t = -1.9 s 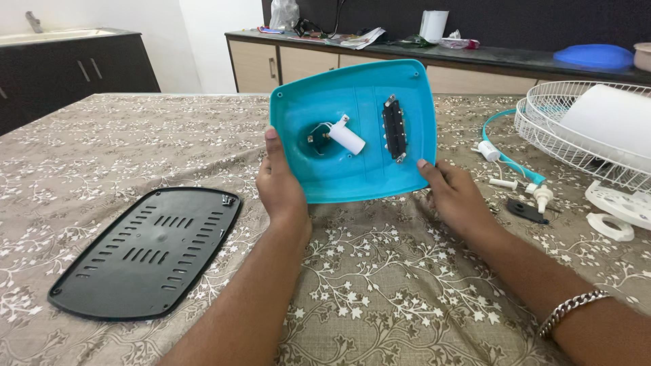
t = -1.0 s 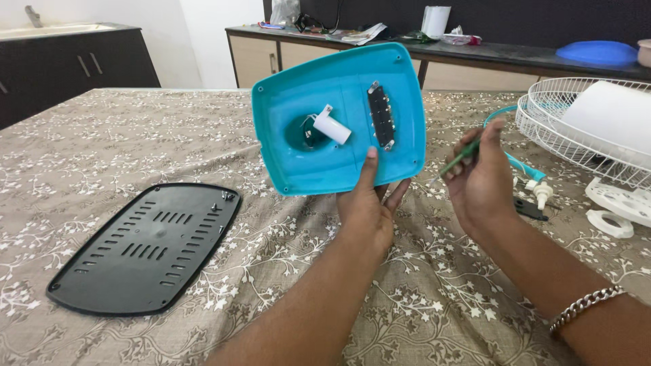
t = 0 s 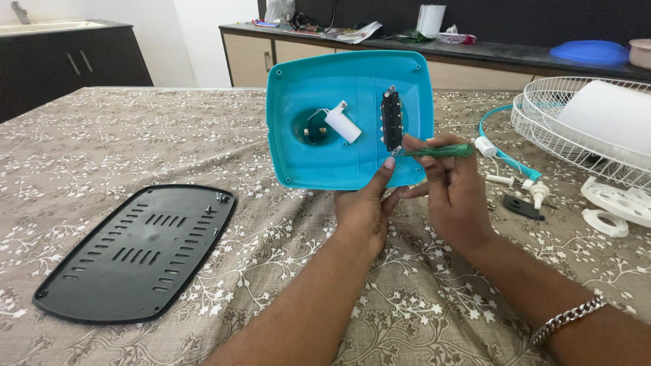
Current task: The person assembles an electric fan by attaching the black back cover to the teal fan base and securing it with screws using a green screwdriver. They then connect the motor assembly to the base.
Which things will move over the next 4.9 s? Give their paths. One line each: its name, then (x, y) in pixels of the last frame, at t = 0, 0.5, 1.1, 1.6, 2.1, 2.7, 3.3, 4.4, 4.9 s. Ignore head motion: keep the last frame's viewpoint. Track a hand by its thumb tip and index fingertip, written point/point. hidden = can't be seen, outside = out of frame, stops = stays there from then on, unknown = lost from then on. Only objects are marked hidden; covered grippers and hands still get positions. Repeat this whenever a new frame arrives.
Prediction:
green screwdriver: (437, 151) (432, 152) (426, 149) stops
right hand: (427, 159)/(431, 140) (422, 160)/(425, 143) (416, 158)/(431, 117) (425, 159)/(428, 135) (428, 162)/(440, 121) (425, 160)/(436, 119) (423, 147)/(427, 119) (417, 159)/(423, 137) (420, 161)/(433, 140)

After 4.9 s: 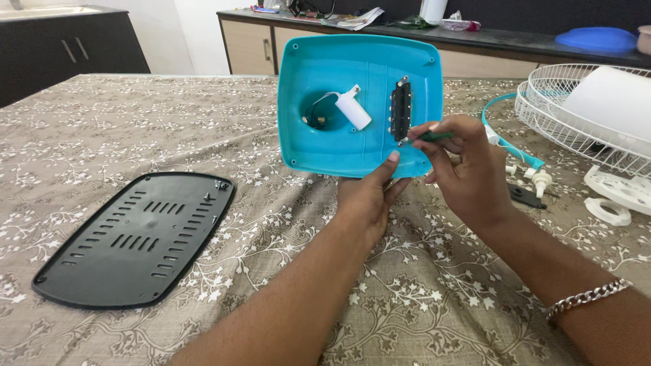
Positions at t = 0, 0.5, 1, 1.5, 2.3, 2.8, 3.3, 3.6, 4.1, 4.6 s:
teal fan base: (360, 107) (362, 106) (367, 110) (367, 116) (350, 134) stops
green screwdriver: (431, 136) (430, 139) (493, 99) (466, 130) (459, 133) (441, 169) (437, 172) (444, 171) stops
small metal screw: (209, 198) (209, 198) (209, 198) (209, 198) (209, 198) (209, 198) hidden hidden hidden (195, 191)
left hand: (394, 158)/(378, 147) (396, 158)/(377, 145) (395, 162)/(377, 150) (379, 151)/(354, 142) (275, 120)/(266, 126) (198, 177)/(190, 167) (207, 194)/(202, 178) (212, 188)/(208, 168) (214, 178)/(210, 174) (200, 195)/(195, 190)
right hand: (426, 146)/(439, 124) (425, 139)/(448, 123) (483, 98)/(471, 109) (427, 158)/(449, 147) (447, 149)/(443, 144) (435, 183)/(441, 148) (422, 181)/(431, 168) (427, 177)/(432, 171) (424, 172)/(430, 161) (424, 164)/(432, 148)

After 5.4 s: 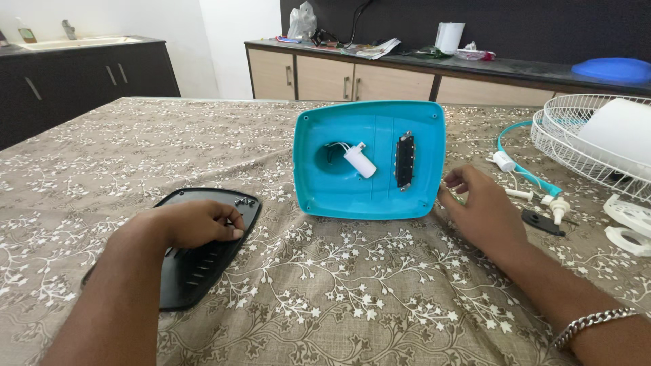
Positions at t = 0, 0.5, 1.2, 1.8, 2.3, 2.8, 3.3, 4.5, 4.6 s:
small metal screw: (232, 225) (290, 184) (406, 193) (400, 207) (397, 207) (399, 210) (493, 160) hidden hidden
left hand: (238, 237)/(241, 232) (289, 186)/(288, 202) (400, 194)/(400, 204) (390, 209)/(392, 198) (388, 209)/(387, 199) (392, 215)/(390, 202) (394, 216)/(386, 202) (253, 213)/(238, 184) (253, 214)/(243, 189)
right hand: (439, 192)/(452, 181) (445, 175)/(451, 171) (415, 199)/(407, 186) (407, 211)/(393, 212) (409, 213)/(395, 215) (406, 212)/(396, 217) (493, 168)/(494, 158) (475, 157)/(488, 144) (461, 152)/(473, 145)

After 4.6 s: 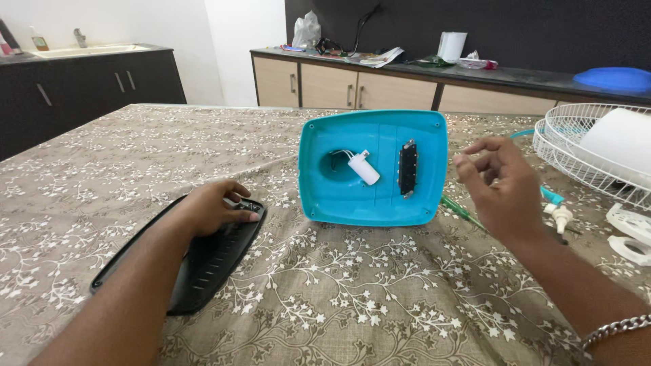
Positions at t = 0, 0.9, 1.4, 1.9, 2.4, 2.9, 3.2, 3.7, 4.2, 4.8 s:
bunch of small metal screws: (249, 207) (247, 208) (239, 206) (357, 243) (365, 236) (364, 238) (365, 239) hidden hidden hidden
left hand: (255, 219)/(245, 195) (252, 211)/(247, 206) (244, 202)/(244, 204) (360, 235)/(364, 229) (249, 206)/(229, 201) (246, 207)/(244, 201) (326, 205)/(319, 199) (258, 170)/(243, 170) (195, 213)/(143, 219) (198, 187)/(151, 204)
right hand: (458, 159)/(469, 152) (341, 214)/(342, 215) (340, 207)/(333, 219) (351, 221)/(339, 219) (370, 211)/(340, 208) (376, 206)/(339, 213) (377, 212)/(341, 214) (404, 214)/(412, 231) (454, 233)/(464, 233) (436, 230)/(450, 224)

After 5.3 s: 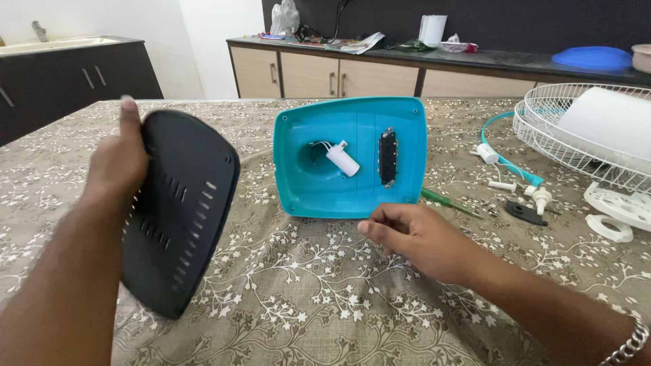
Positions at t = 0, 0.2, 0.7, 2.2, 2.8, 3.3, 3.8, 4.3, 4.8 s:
teal fan base: (350, 159) (350, 159) (350, 159) (350, 159) (350, 159) (350, 159) (350, 159) (399, 97) (414, 96)
black vented back cover: (173, 211) (183, 145) (316, 154) (352, 160) (351, 160) (353, 159) (355, 157) (356, 158) (349, 154)
left hand: (126, 98)/(135, 146) (113, 38)/(103, 90) (309, 111)/(221, 135) (282, 173)/(272, 165) (283, 173)/(274, 172) (286, 169)/(277, 168) (293, 150)/(285, 129) (292, 137)/(288, 136) (285, 142)/(278, 141)
right hand: (363, 228)/(371, 246) (365, 190)/(336, 240) (362, 145)/(319, 168) (422, 149)/(427, 129) (424, 147)/(426, 130) (428, 143)/(429, 128) (426, 143)/(428, 129) (428, 134)/(425, 129) (418, 105)/(405, 126)

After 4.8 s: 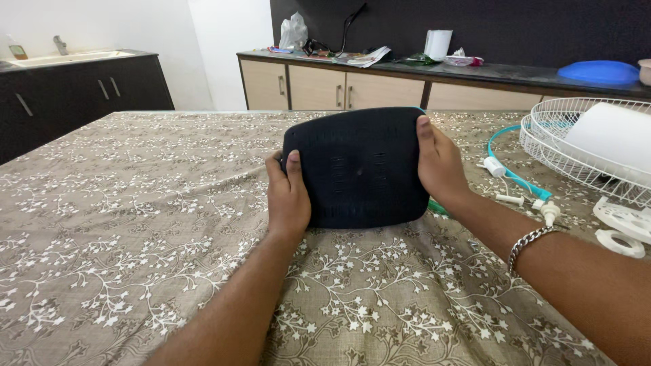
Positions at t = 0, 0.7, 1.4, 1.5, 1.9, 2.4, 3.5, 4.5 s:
left hand: (292, 154)/(285, 152) (293, 151)/(284, 152) (297, 146)/(290, 147) (299, 147)/(288, 141) (316, 131)/(281, 126) (402, 169)/(409, 108) (394, 147)/(402, 102) (306, 202)/(289, 174)
right hand: (423, 120)/(411, 139) (417, 162)/(427, 151) (422, 136)/(403, 141) (418, 130)/(404, 142) (416, 125)/(406, 140) (412, 139)/(398, 143) (403, 224)/(416, 150) (403, 189)/(406, 182)

